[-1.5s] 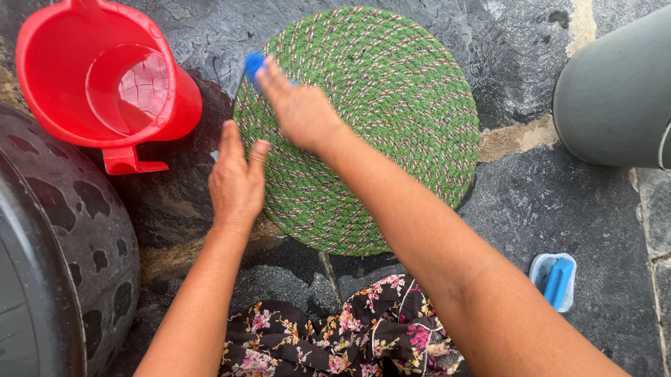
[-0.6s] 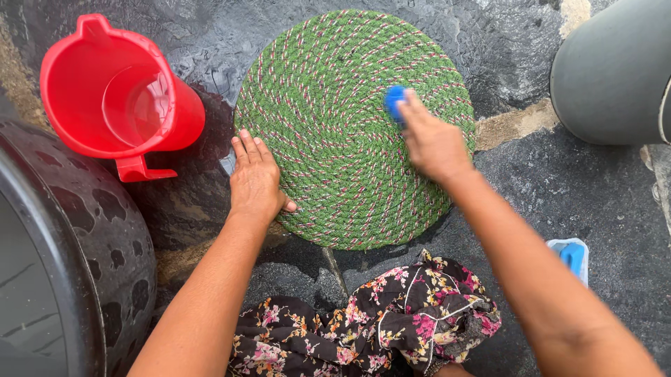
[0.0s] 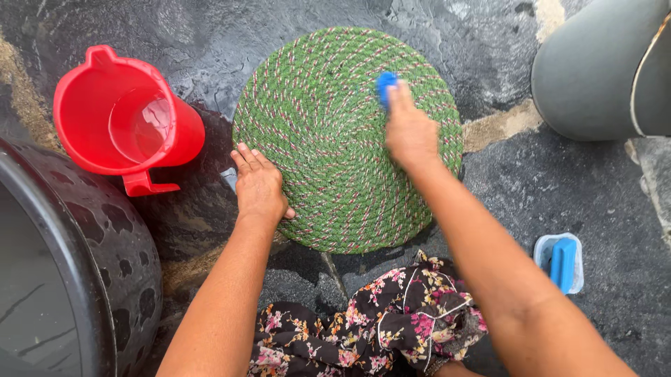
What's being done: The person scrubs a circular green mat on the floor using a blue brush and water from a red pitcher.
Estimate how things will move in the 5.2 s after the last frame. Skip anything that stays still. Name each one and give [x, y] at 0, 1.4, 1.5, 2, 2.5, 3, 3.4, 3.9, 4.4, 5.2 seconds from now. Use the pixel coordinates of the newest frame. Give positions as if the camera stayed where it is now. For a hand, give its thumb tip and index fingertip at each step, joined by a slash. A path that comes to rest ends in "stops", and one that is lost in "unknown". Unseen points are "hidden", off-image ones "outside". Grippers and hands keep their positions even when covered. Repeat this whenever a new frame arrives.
blue scrubbing brush: [388, 90] [331, 175] [313, 156] [305, 190] [259, 142] [337, 214] [289, 93] [370, 186] [353, 69] [401, 54]
right hand: [395, 122]/[396, 88] [344, 202]/[340, 171] [326, 187]/[318, 155] [332, 218]/[310, 188] [283, 169]/[264, 137] [356, 233]/[339, 208] [305, 118]/[296, 90] [382, 206]/[375, 178] [360, 94]/[359, 65] [402, 72]/[408, 47]

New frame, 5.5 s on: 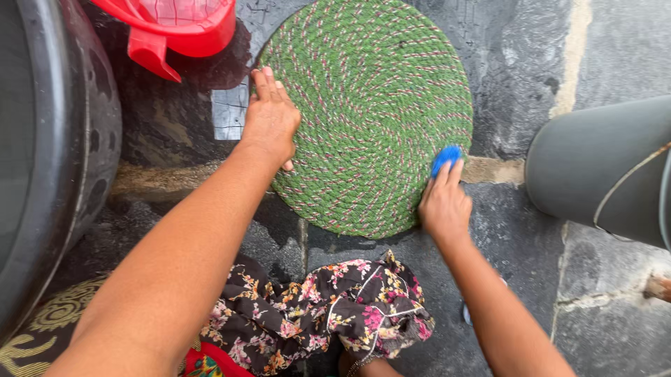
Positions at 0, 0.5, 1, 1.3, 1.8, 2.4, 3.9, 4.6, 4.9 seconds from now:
blue scrubbing brush: [446, 162] [459, 101] [363, 180] [323, 148] [324, 189] [416, 27] [391, 185] [302, 166] [414, 157]
right hand: [431, 180]/[452, 162] [444, 116]/[464, 99] [370, 206]/[369, 179] [329, 177]/[327, 145] [331, 218]/[329, 186] [404, 47]/[420, 23] [402, 213]/[399, 181] [310, 199]/[307, 166] [416, 181]/[418, 154]

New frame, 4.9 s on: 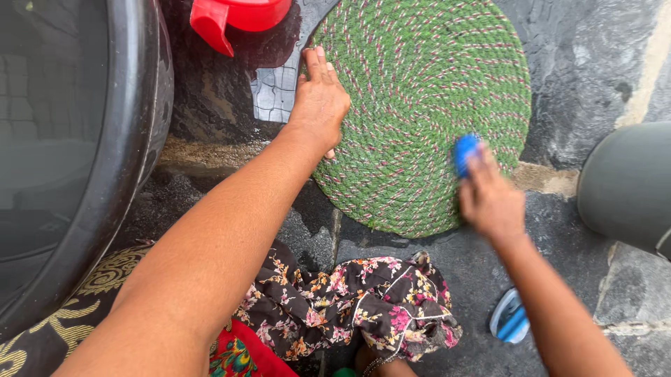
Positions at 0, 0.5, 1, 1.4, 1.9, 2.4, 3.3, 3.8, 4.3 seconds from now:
blue scrubbing brush: [467, 155] [372, 94] [523, 130] [379, 79] [493, 134] [326, 53] [384, 72] [470, 174] [487, 174]
left hand: [322, 150]/[327, 63] [328, 149]/[333, 65] [326, 148]/[331, 66] [330, 153]/[331, 67] [331, 149]/[335, 65] [332, 91]/[304, 39] [324, 158]/[334, 67] [318, 154]/[329, 64] [317, 148]/[328, 69]
right hand: [466, 181]/[472, 152] [373, 132]/[379, 96] [517, 157]/[527, 130] [379, 114]/[386, 81] [491, 161]/[498, 135] [341, 98]/[337, 57] [388, 109]/[390, 77] [475, 174]/[470, 144] [518, 166]/[498, 126]

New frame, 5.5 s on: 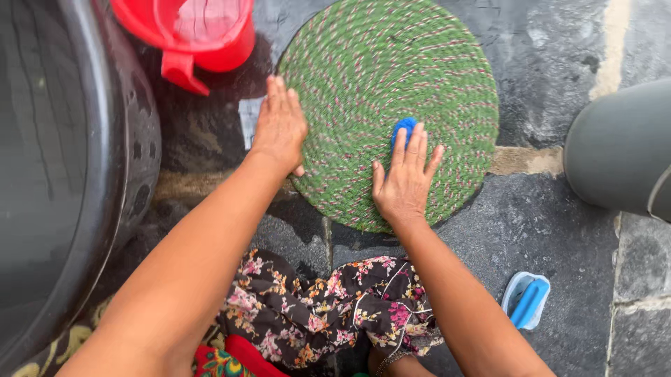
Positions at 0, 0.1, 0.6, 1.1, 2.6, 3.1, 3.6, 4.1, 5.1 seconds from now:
blue scrubbing brush: [404, 134] [406, 133] [418, 132] [414, 133] [415, 95] [387, 122] [346, 86] [396, 158] [446, 175]
left hand: [297, 169]/[290, 87] [306, 164]/[297, 93] outside unknown
right hand: [375, 163]/[406, 130] [377, 163]/[409, 129] [387, 163]/[420, 130] [386, 167]/[420, 133] [398, 127]/[421, 92] [377, 154]/[393, 118] [348, 119]/[352, 81] [393, 184]/[401, 149] [434, 193]/[455, 169]

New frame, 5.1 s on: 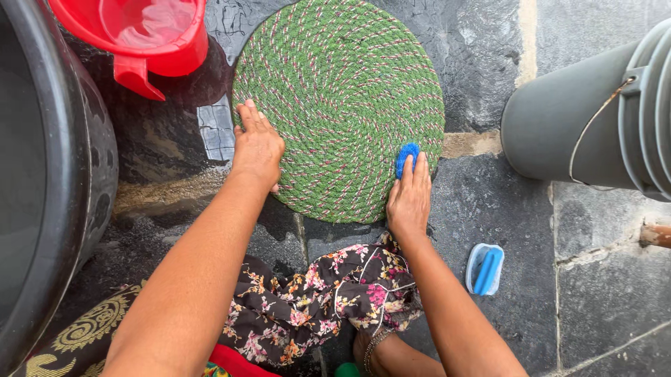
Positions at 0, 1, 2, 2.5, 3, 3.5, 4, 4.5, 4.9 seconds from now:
blue scrubbing brush: [406, 160] [409, 148] [337, 155] [307, 163] [420, 80] [289, 77] [371, 85] [394, 106] [321, 146]
right hand: [397, 178]/[413, 153] [401, 169]/[415, 142] [345, 181]/[338, 152] [319, 184]/[312, 161] [411, 95]/[417, 78] [302, 99]/[298, 83] [363, 106]/[370, 98] [386, 122]/[391, 113] [324, 165]/[326, 152]

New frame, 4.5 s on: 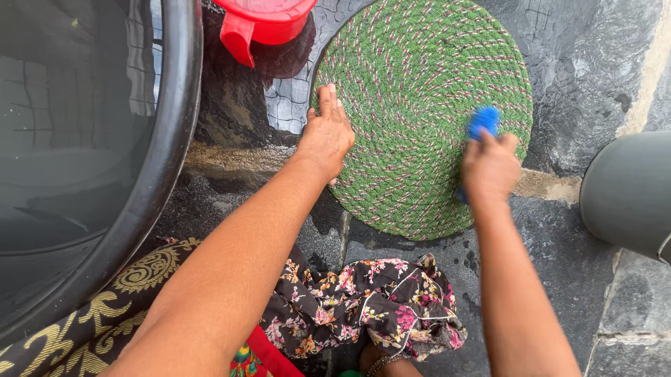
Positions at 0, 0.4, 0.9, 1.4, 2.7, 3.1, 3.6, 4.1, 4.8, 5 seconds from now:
blue scrubbing brush: [482, 127] [396, 149] [494, 168] [352, 188] [454, 218] [345, 183] [442, 226] [351, 204] [341, 197] [361, 204]
left hand: [326, 178]/[338, 105] [327, 178]/[337, 103] [324, 177]/[336, 104] [326, 176]/[335, 107] [322, 174]/[333, 110] [326, 161]/[334, 104] [324, 167]/[334, 112] [327, 156]/[335, 113] stops
right hand: [467, 142]/[475, 133] [393, 169]/[398, 156] [479, 175]/[488, 168] [352, 212]/[356, 195] [451, 238]/[452, 221] [351, 205]/[351, 189] [445, 245]/[441, 227] [369, 225]/[358, 206] [362, 219]/[349, 200] [385, 223]/[368, 204]

